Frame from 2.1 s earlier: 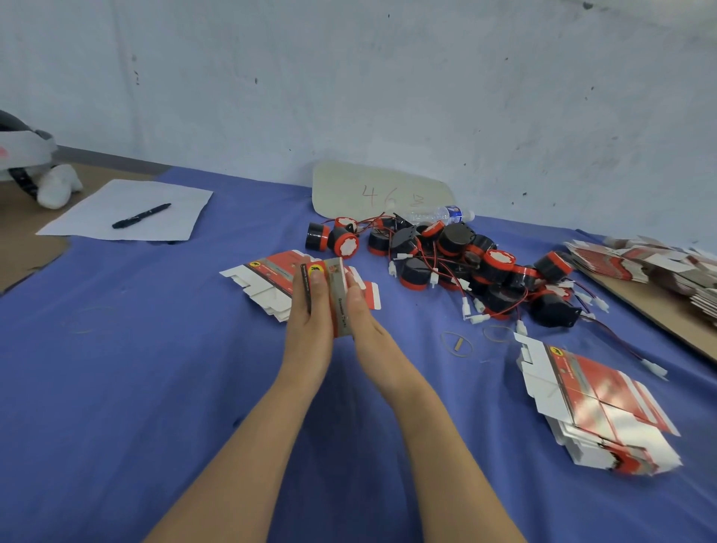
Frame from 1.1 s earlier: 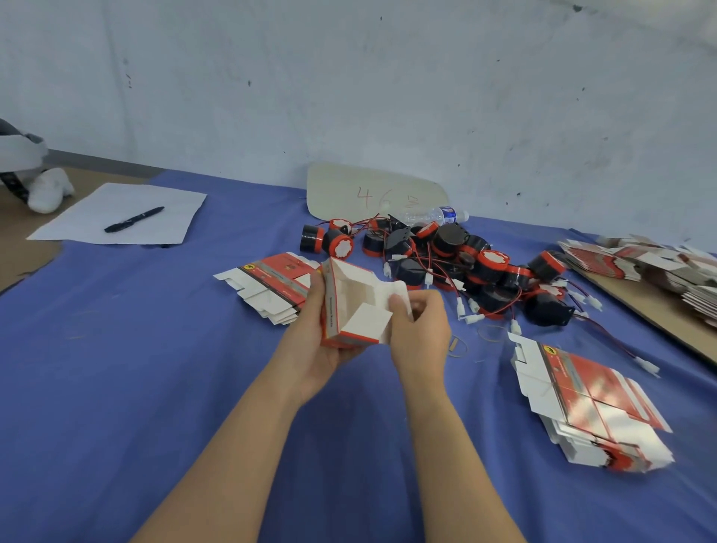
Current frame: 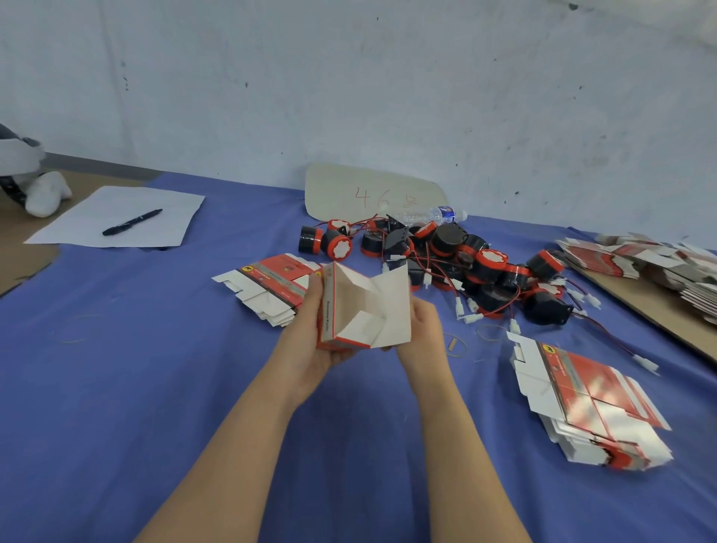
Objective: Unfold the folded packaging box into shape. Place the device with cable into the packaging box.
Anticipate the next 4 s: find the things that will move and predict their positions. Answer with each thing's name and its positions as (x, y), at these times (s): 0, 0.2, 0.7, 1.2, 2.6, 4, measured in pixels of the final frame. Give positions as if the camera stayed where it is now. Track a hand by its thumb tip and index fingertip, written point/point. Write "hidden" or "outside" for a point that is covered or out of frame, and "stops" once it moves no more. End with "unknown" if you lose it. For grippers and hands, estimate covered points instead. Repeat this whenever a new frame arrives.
red and white packaging box: (354, 308) (351, 309) (346, 294) (358, 329) (361, 340) (343, 331)
red and black device with cable: hidden hidden hidden hidden (390, 235) (341, 323)
left hand: (316, 272)/(352, 277) (314, 269)/(342, 277) (327, 278)/(311, 254) (331, 303)/(317, 304) (385, 213)/(386, 215) (357, 351)/(310, 280)
right hand: (397, 296)/(385, 316) (408, 275)/(405, 324) (398, 279)/(363, 303) (395, 299)/(397, 309) (397, 245)/(395, 248) (354, 301)/(347, 301)

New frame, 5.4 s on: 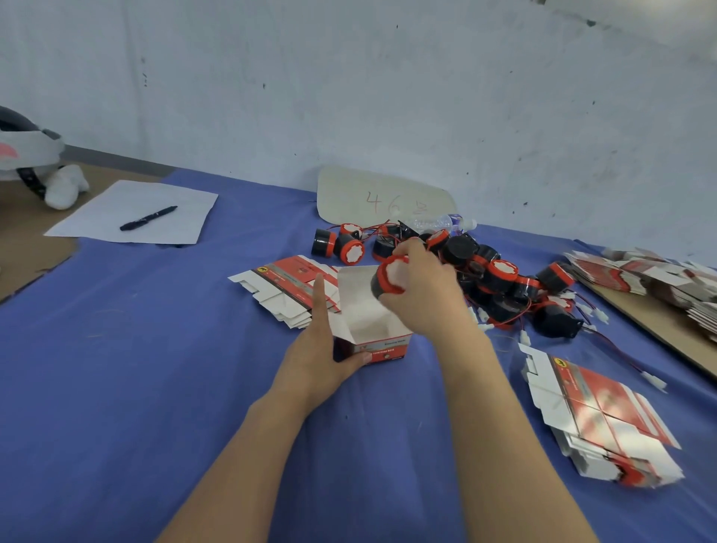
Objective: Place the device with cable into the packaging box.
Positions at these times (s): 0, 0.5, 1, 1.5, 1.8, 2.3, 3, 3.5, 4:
red and white packaging box: (371, 331) (362, 337) (379, 335) (381, 329) (379, 332) (379, 332) (376, 332) (376, 322) (374, 317)
red and black device with cable: (391, 278) (370, 317) hidden hidden hidden (378, 333) (380, 333) hidden hidden
left hand: (373, 349)/(316, 273) (376, 350)/(314, 274) (376, 332)/(367, 289) (387, 330)/(387, 318) (386, 332)/(389, 318) (380, 331)/(380, 318) (378, 331)/(379, 309) (380, 335)/(387, 311) (388, 338)/(396, 311)
right hand: (378, 290)/(395, 253) (362, 328)/(363, 297) (376, 321)/(374, 334) (425, 289)/(414, 299) (417, 262)/(420, 264) (406, 292)/(404, 287) (401, 317)/(389, 316) (410, 303)/(412, 282) (404, 314)/(390, 297)

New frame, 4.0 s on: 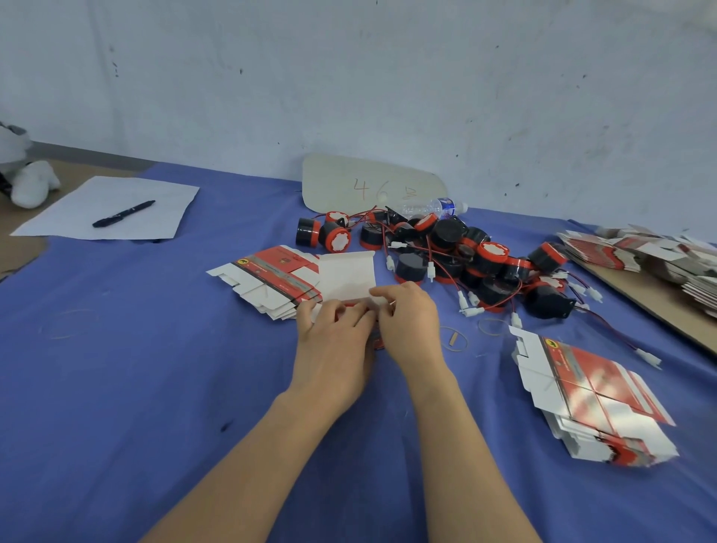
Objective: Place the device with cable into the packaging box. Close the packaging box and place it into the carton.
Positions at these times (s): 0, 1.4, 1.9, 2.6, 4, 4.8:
red and white packaging box: (358, 305) (367, 324) (362, 324) (359, 322) (362, 327) hidden
left hand: (372, 325)/(380, 297) (360, 317)/(372, 304) (325, 280)/(338, 279) (337, 308)/(338, 279) (350, 327)/(351, 307) outside
right hand: (389, 300)/(375, 284) (384, 301)/(373, 291) (375, 309)/(394, 266) (372, 313)/(387, 289) (374, 325)/(362, 309) unknown

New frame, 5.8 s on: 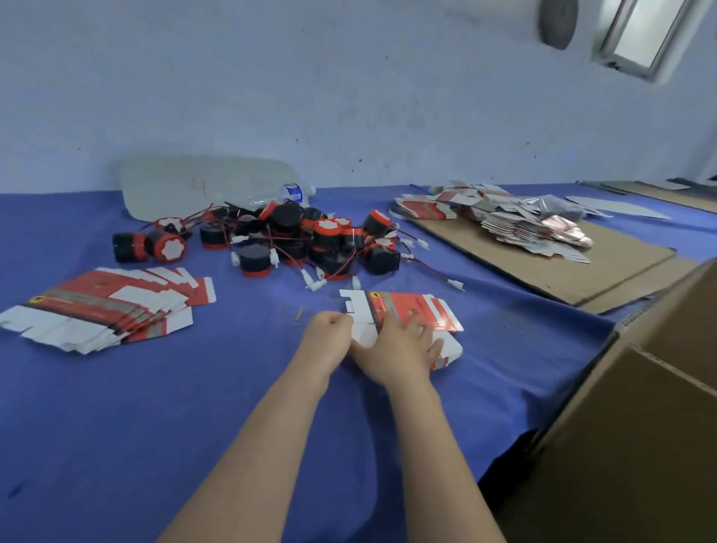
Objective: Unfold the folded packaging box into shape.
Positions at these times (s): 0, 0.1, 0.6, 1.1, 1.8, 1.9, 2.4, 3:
red and white packaging box: (398, 312) (399, 312) (336, 248) (123, 295) (139, 300) (139, 303) (157, 311) (149, 339)
left hand: (342, 327)/(350, 335) (347, 317)/(357, 316) (297, 252)/(309, 248) (108, 272)/(78, 266) (75, 289)/(107, 267) (72, 283)/(119, 260) (125, 291)/(121, 272) (82, 291)/(111, 305)
right hand: (344, 332)/(391, 306) (340, 333)/(387, 304) (343, 261)/(379, 205) (182, 273)/(160, 272) (165, 274)/(153, 266) (158, 280)/(155, 264) (186, 294)/(171, 271) (147, 294)/(152, 297)

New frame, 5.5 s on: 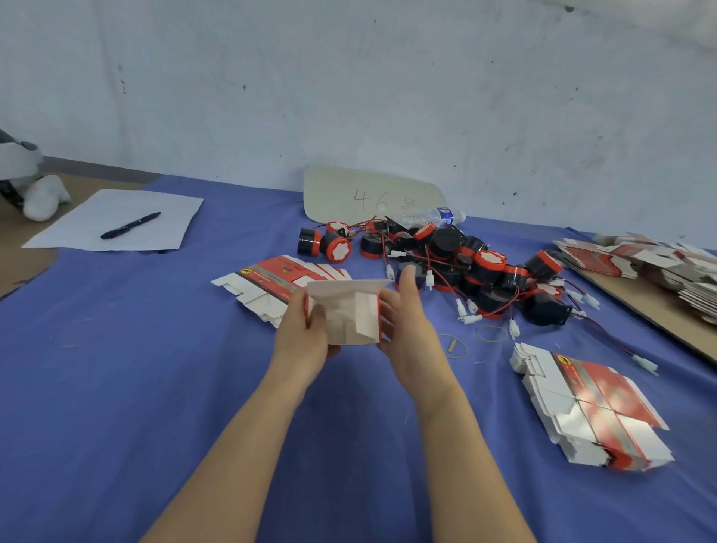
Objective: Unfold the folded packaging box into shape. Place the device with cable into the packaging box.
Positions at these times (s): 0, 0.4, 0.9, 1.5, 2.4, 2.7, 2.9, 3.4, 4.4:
red and white packaging box: (345, 312) (342, 318) (336, 321) (356, 340) (338, 305) (351, 300) (352, 302) (347, 300) (356, 330)
left hand: (318, 296)/(322, 279) (318, 274)/(339, 271) (306, 274)/(331, 281) (344, 288)/(351, 284) (304, 276)/(312, 278) (348, 297)/(323, 274) (300, 276)/(335, 278) (302, 278)/(324, 275) (322, 293)/(313, 280)
right hand: (394, 267)/(350, 287) (363, 306)/(355, 290) (350, 297)/(347, 308) (380, 305)/(371, 311) (365, 284)/(380, 274) (387, 291)/(382, 325) (398, 292)/(377, 303) (407, 305)/(402, 295) (380, 300)/(358, 294)

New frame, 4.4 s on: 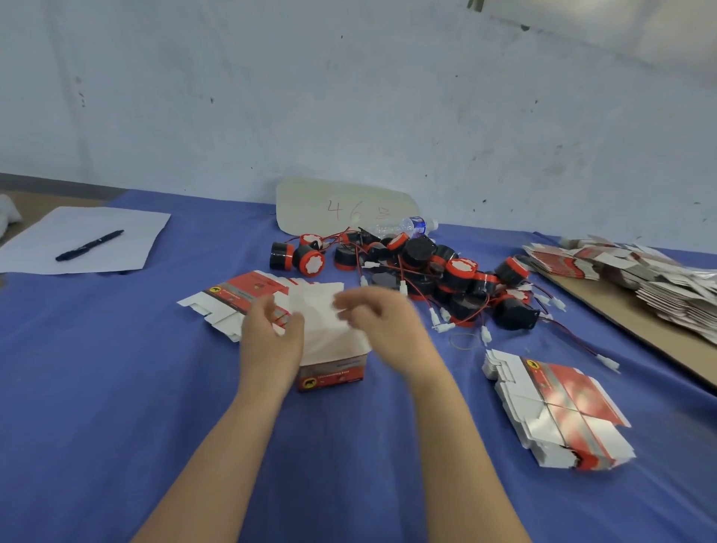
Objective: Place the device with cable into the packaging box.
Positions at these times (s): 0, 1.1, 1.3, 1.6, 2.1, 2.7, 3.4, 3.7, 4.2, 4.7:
red and white packaging box: (329, 347) (339, 356) (339, 356) (339, 356) (339, 356) (322, 362) (314, 360) stops
red and black device with cable: hidden (380, 240) (366, 276) (320, 286) (328, 274) (317, 334) (307, 345) (309, 352) stops
left hand: (294, 311)/(284, 297) (397, 284)/(341, 245) (386, 274)/(335, 232) (343, 252)/(327, 261) (294, 227)/(333, 243) (281, 329)/(288, 309) (309, 335)/(286, 324) (312, 337)/(295, 321) (311, 341)/(314, 333) (308, 338)/(294, 320)
right hand: (352, 316)/(329, 310) (455, 203)/(444, 205) (453, 220)/(443, 219) (386, 283)/(389, 234) (310, 303)/(327, 247) (300, 332)/(323, 319) (304, 351)/(324, 346) (385, 305)/(375, 314) (322, 335)/(311, 336) (336, 331)/(349, 282)

